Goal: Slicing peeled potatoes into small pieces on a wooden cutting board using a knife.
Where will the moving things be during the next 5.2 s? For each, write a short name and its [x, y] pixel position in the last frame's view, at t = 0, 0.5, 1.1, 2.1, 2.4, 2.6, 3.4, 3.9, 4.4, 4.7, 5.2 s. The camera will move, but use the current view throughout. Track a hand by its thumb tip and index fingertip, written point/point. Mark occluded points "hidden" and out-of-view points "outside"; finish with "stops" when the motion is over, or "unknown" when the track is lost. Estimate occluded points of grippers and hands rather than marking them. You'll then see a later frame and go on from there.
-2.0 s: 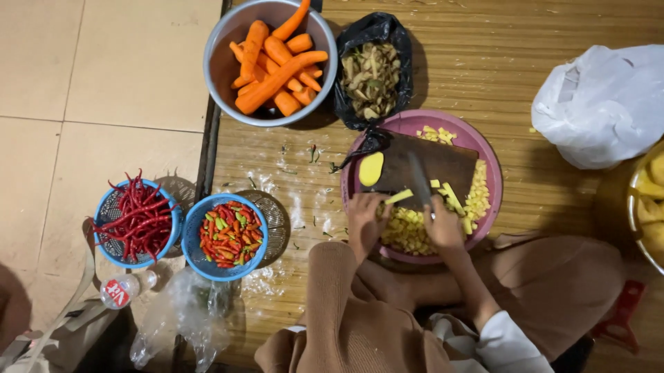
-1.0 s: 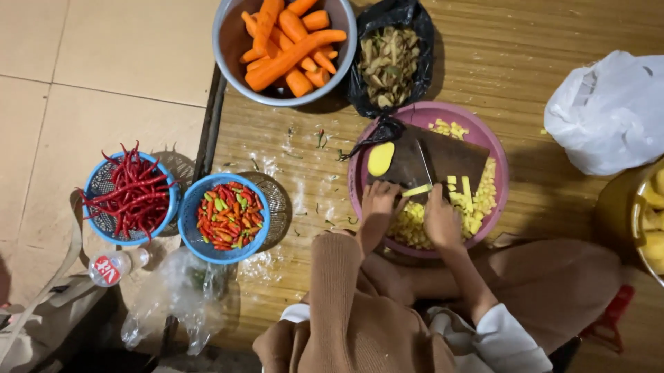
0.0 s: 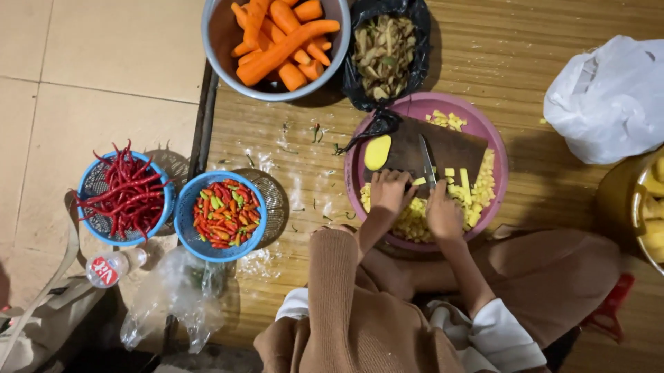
kitchen knife with black handle: [428, 166] [422, 169] [417, 169] [462, 204] [489, 205] [515, 207] [449, 200] [438, 189] [437, 174] [434, 170] [432, 167]
yellow potato strip: [465, 184] [465, 184] [465, 184] [465, 184] [465, 184] [464, 199] [397, 188] [421, 194] [426, 194] [424, 191] [421, 187]
left hand: [414, 188]/[406, 184] [416, 188]/[409, 182] [416, 190]/[409, 184] [443, 208]/[448, 199] [454, 193]/[462, 185] [452, 187]/[455, 186] [387, 199]/[384, 193] [405, 198]/[403, 194] [403, 200]/[408, 195] [405, 199]/[406, 196] [411, 190]/[408, 190]
right hand: [432, 194]/[439, 186] [429, 199]/[434, 185] [429, 198]/[430, 189] [457, 233]/[468, 208] [470, 228]/[473, 227] [492, 229]/[491, 229] [445, 229]/[452, 223] [445, 217]/[447, 208] [441, 201]/[442, 194] [439, 203]/[439, 191] [436, 199]/[440, 188]

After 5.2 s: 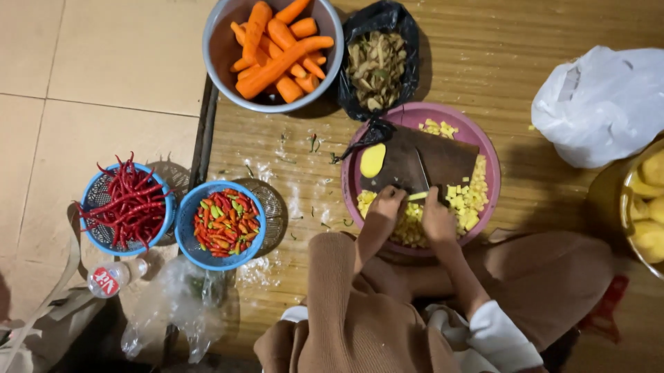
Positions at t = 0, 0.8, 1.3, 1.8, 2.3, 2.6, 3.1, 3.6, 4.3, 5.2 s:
kitchen knife with black handle: [425, 176] [409, 172] [408, 175] [406, 179] [405, 184] [426, 189] [459, 181] [472, 170] [479, 187] [494, 199]
left hand: [406, 200]/[403, 199] [400, 201]/[400, 201] [402, 198]/[400, 199] [397, 201]/[400, 201] [395, 204]/[401, 202] [407, 204]/[407, 203] [439, 205]/[440, 203] [476, 232]/[476, 229] [439, 206]/[449, 198] [459, 204]/[450, 163]
right hand: [431, 207]/[434, 197] [422, 205]/[424, 194] [418, 208]/[418, 197] [415, 212]/[420, 200] [414, 213]/[417, 204] [429, 218]/[434, 213] [459, 211]/[463, 192] [478, 196]/[473, 194] [477, 212]/[471, 218] [489, 220]/[482, 237]

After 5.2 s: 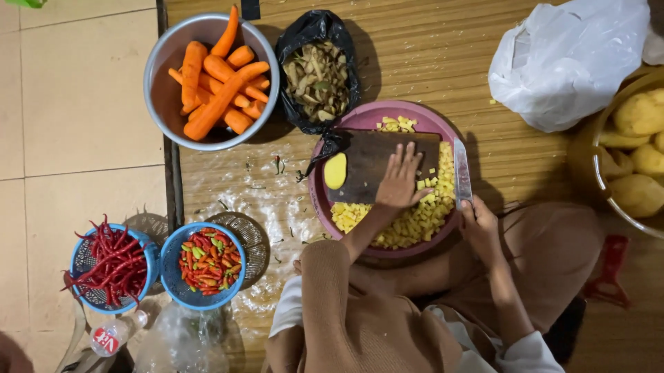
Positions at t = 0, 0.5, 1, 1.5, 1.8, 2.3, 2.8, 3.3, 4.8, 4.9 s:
kitchen knife with black handle: [463, 178] [466, 172] [450, 174] [420, 174] [418, 164] [385, 161] [391, 169] [387, 189] [380, 163] [379, 163]
oval peeled potato slice: [335, 171] [335, 171] [341, 160] [380, 173] [382, 175] [382, 176] [384, 181] [382, 185] stops
left hand: [434, 189]/[417, 150] [440, 198]/[435, 170] [351, 170]/[335, 154] [375, 177]/[375, 170] [378, 181]/[373, 177] [373, 181]/[370, 179] [374, 184]/[373, 190] stops
right hand: [462, 200]/[459, 218] [466, 197]/[461, 211] [453, 200]/[449, 212] [427, 203]/[430, 189] [424, 192]/[422, 185] [398, 194]/[400, 181] [399, 202]/[404, 197] [404, 216]/[398, 194] [391, 196]/[395, 184] [390, 197]/[394, 185]

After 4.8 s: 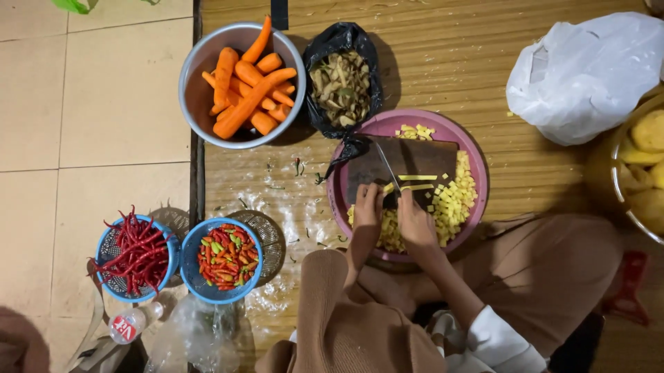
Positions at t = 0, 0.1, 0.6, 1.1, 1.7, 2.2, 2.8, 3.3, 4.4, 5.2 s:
kitchen knife with black handle: [390, 171] [389, 171] [391, 196] [384, 171] [384, 175] [388, 171] [380, 170] [379, 173] [387, 188] [458, 191]
oval peeled potato slice: [386, 190] [386, 190] [382, 192] [383, 190] [382, 192] [380, 188] [380, 190] [382, 193] [381, 187] [411, 182]
left hand: [381, 193]/[380, 197] [381, 192]/[380, 198] [381, 189]/[375, 200] [385, 192]/[378, 195] [383, 192]/[380, 197] [379, 189]/[376, 189] [386, 192]/[381, 193] [384, 193]/[379, 198] [385, 190]/[380, 186] [404, 183]/[393, 182]
right hand: [401, 203]/[404, 192] [399, 205]/[403, 193] [408, 222]/[403, 205] [395, 199]/[396, 194] [394, 211]/[397, 197] [398, 202]/[400, 198] [392, 200]/[395, 195] [392, 214]/[395, 193] [397, 208]/[401, 205] [461, 213]/[465, 215]

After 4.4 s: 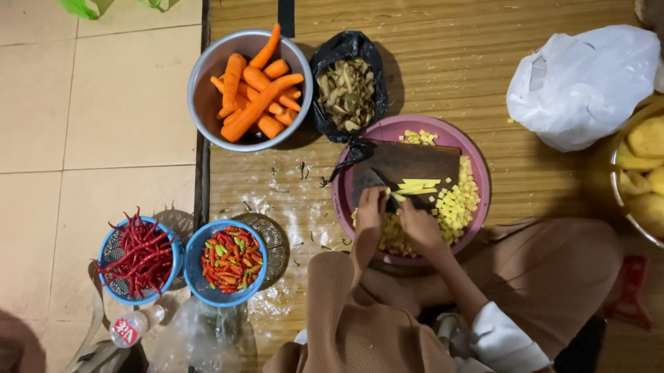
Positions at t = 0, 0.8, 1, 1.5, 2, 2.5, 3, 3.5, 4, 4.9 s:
kitchen knife with black handle: [391, 194] [461, 197] [467, 194] [456, 203] [429, 199] [421, 200] [424, 191] [416, 196] [411, 198] [404, 202]
oval peeled potato slice: [386, 193] [416, 188] [425, 188] [417, 191] [408, 191] [405, 191] [404, 190] [404, 193] [401, 190] [394, 190]
left hand: [390, 195]/[385, 191] [408, 188]/[398, 188] [417, 187]/[417, 179] [419, 201]/[409, 190] [399, 202]/[394, 190] [398, 196]/[393, 191] [397, 199]/[393, 196] [395, 199]/[396, 196] [396, 196]/[393, 195] [393, 204]/[388, 194]
right hand: [401, 214]/[405, 211] [465, 219]/[468, 221] [468, 218]/[471, 218] [460, 229]/[467, 221] [440, 248]/[430, 212] [438, 239]/[424, 209] [433, 237]/[421, 204] [432, 229]/[416, 203] [428, 233]/[412, 205] [423, 245]/[412, 213]

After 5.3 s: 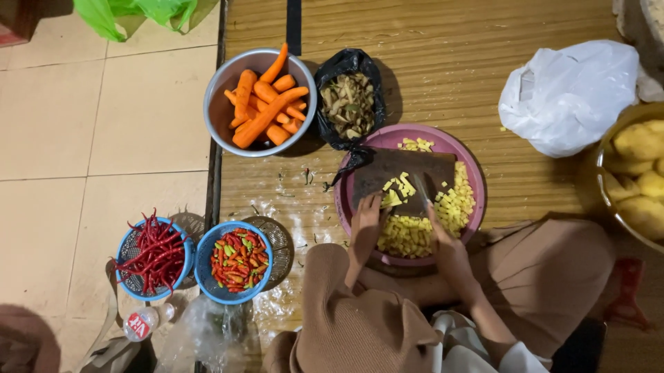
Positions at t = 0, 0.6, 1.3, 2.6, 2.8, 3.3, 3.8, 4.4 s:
kitchen knife with black handle: [424, 196] [436, 199] [431, 220] [420, 227] [418, 223] [438, 215] [397, 217] [408, 207]
left hand: [392, 206]/[384, 195] [400, 180]/[401, 176] [408, 208]/[404, 210] [401, 203]/[396, 206] [400, 202]/[398, 209] [405, 213]/[398, 211] [387, 215]/[375, 200] [388, 203]/[381, 195]
right hand: [432, 234]/[426, 202] [441, 236]/[438, 202] [445, 262]/[436, 231] [434, 260]/[426, 234] [433, 262]/[422, 234] [443, 258]/[439, 224] [420, 256]/[406, 229] [426, 247]/[415, 215]

